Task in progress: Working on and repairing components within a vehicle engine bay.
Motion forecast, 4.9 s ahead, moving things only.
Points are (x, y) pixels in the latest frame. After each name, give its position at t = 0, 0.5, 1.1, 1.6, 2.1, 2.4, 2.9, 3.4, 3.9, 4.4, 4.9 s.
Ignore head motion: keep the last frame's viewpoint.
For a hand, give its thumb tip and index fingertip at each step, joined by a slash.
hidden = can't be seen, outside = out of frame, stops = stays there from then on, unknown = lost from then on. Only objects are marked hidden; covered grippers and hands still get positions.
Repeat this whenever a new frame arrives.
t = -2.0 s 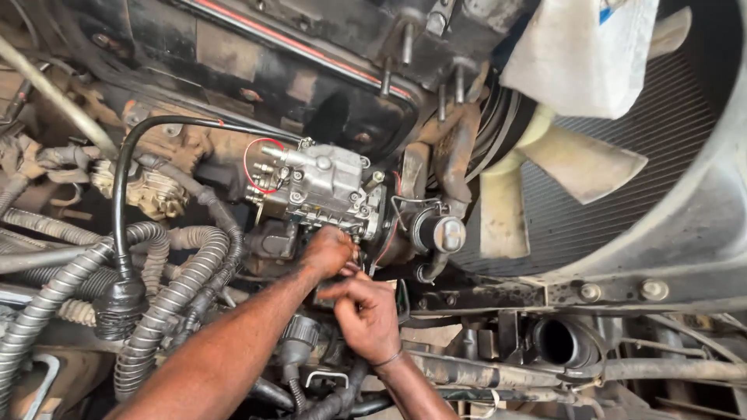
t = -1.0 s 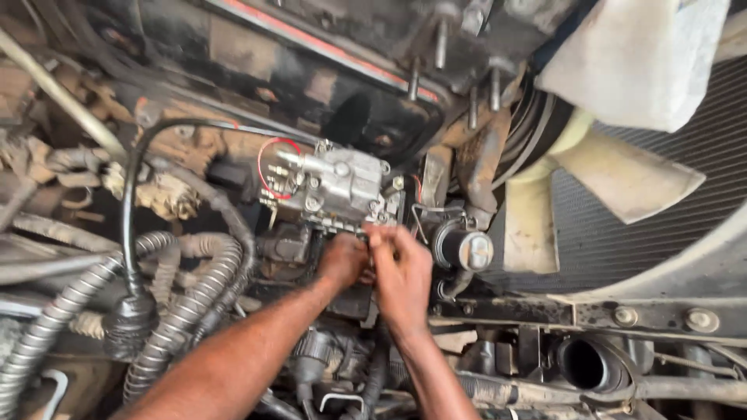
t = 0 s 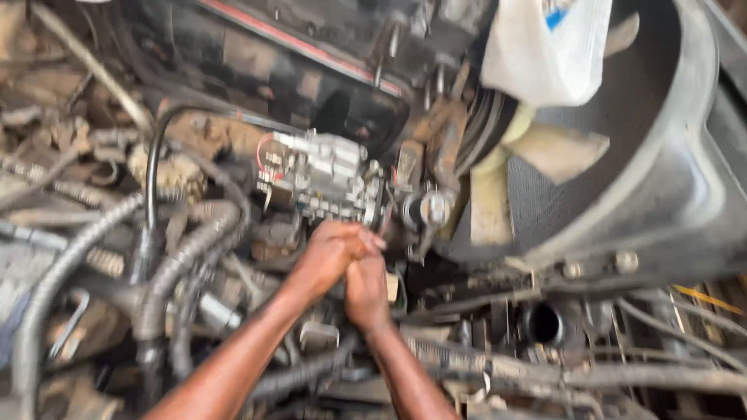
left hand: (358, 250)/(369, 256) (351, 239)/(362, 240) (344, 237)/(355, 244) (363, 185)/(373, 190) (369, 189)/(378, 202) (365, 191)/(367, 209) (353, 217)/(359, 222) (349, 244)/(349, 247) (353, 257)/(351, 260) (360, 264)/(365, 256) (382, 159)/(392, 172)
right hand: (350, 262)/(344, 270) (340, 247)/(350, 267) (357, 184)/(362, 213) (370, 192)/(361, 213) (375, 198)/(357, 204) (372, 202)/(356, 212) (371, 218)/(363, 249) (356, 178)/(352, 212) (359, 166)/(349, 195) (359, 173)/(360, 181) (387, 172)/(365, 171)

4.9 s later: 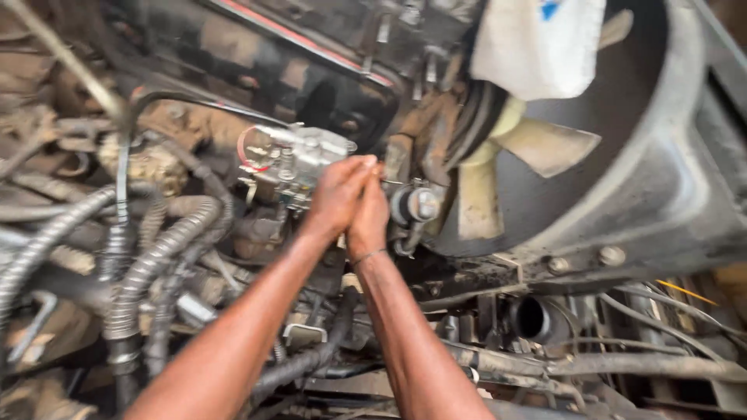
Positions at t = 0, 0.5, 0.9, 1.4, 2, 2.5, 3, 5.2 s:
small steel spanner: hidden hidden hidden hidden (336, 202) (355, 197) hidden hidden
left hand: (374, 157)/(383, 170) (356, 163)/(372, 178) (358, 176)/(369, 194) (355, 195)/(365, 212) (330, 214)/(336, 209) (343, 215)/(352, 200) (351, 226)/(361, 210) (324, 218)/(337, 223)
right hand: (378, 171)/(355, 168) (365, 170)/(351, 167) (364, 187)/(340, 193) (357, 214)/(341, 213) (337, 206)/(342, 200) (367, 154)/(365, 146) (352, 175)/(353, 183) (334, 263)/(338, 252)

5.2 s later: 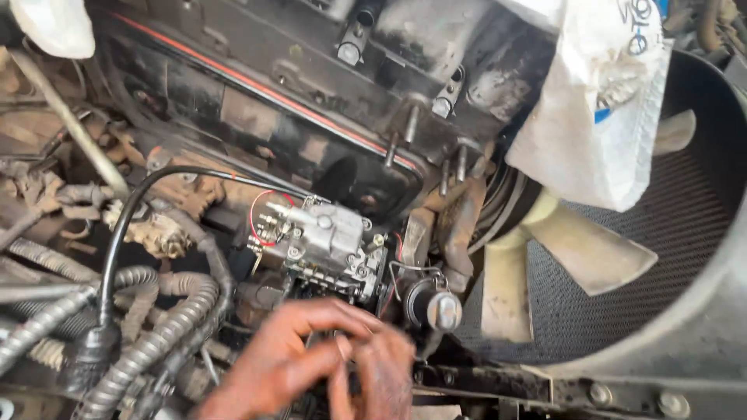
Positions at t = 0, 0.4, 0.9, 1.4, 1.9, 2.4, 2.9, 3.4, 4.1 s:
small steel spanner: hidden (385, 298) (378, 289) (370, 281) (353, 308) (359, 305) (359, 309) (374, 298) (330, 357)
left hand: (349, 340)/(363, 340) (379, 288)/(380, 313) (368, 310)/(361, 306) (367, 310)/(355, 308) (368, 327)/(328, 342) (369, 325)/(335, 349) (366, 324)/(333, 343) (370, 320)/(365, 313) (352, 322)/(358, 325)
right hand: (357, 387)/(363, 376) (360, 345)/(357, 333) outside/(414, 394) outside/(406, 416) (431, 415)/(436, 402) outside outside outside (322, 384)/(336, 371)

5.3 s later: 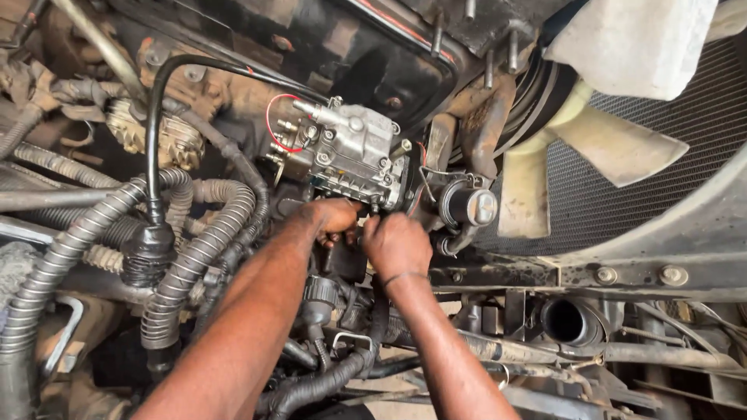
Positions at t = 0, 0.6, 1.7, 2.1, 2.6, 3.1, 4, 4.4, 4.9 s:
small steel spanner: (371, 217) (367, 222) (371, 236) (370, 233) (373, 217) (371, 231) stops
left hand: (352, 229)/(363, 218) (348, 222)/(351, 232) (354, 227)/(352, 234) (355, 225)/(360, 224) (362, 223)/(357, 232) stops
right hand: (370, 224)/(384, 245) (363, 235)/(381, 250) (356, 258)/(374, 264) (356, 256)/(372, 263) (370, 227)/(387, 244) (359, 247)/(378, 258) (348, 261)/(363, 268) (356, 249)/(370, 260) (359, 250)/(371, 255)

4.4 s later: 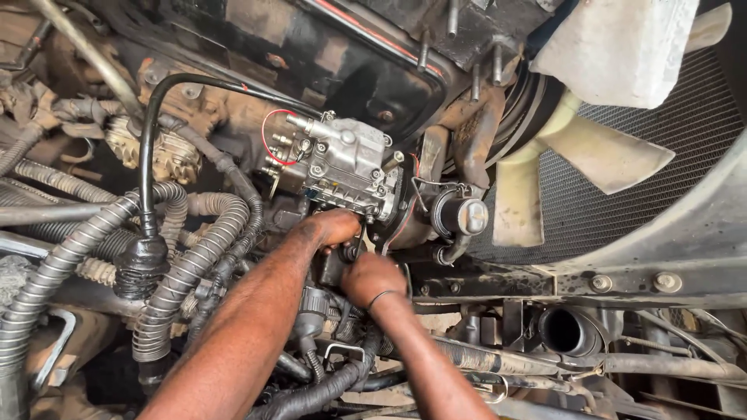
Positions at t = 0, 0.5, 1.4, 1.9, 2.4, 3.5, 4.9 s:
small steel spanner: (366, 239) (366, 237) (370, 225) (373, 229) (371, 231) (372, 231) (384, 243)
left hand: (354, 229)/(347, 242) (358, 233)/(350, 242) (362, 232)/(352, 243) (364, 231)/(356, 239) (363, 230)/(356, 239) (358, 234)/(355, 236) (371, 233)/(365, 234)
right hand: (353, 259)/(366, 269) (355, 259)/(368, 265) (369, 238)/(384, 252) (373, 240)/(388, 252) (368, 250)/(382, 259) (372, 260)/(379, 263) (369, 270)/(379, 277)

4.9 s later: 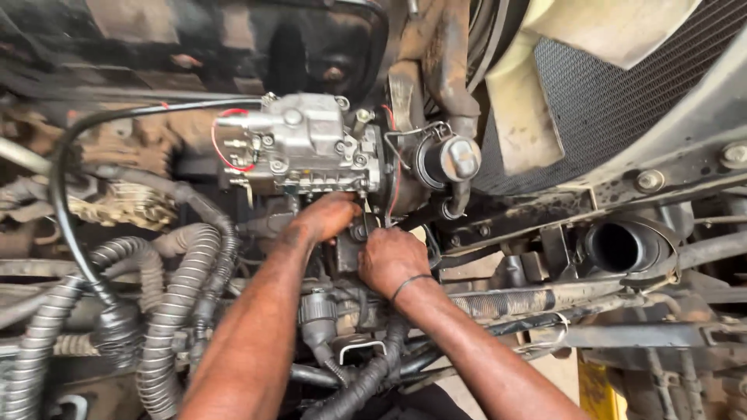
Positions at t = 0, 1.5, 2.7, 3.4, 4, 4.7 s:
small steel spanner: (371, 218) (357, 209) (367, 221) (357, 216) (355, 207) (353, 208)
right hand: (364, 252)/(378, 254) (361, 230)/(375, 240) (359, 261)/(371, 260) (362, 251)/(371, 255) (354, 233)/(371, 245) (353, 231)/(372, 235)

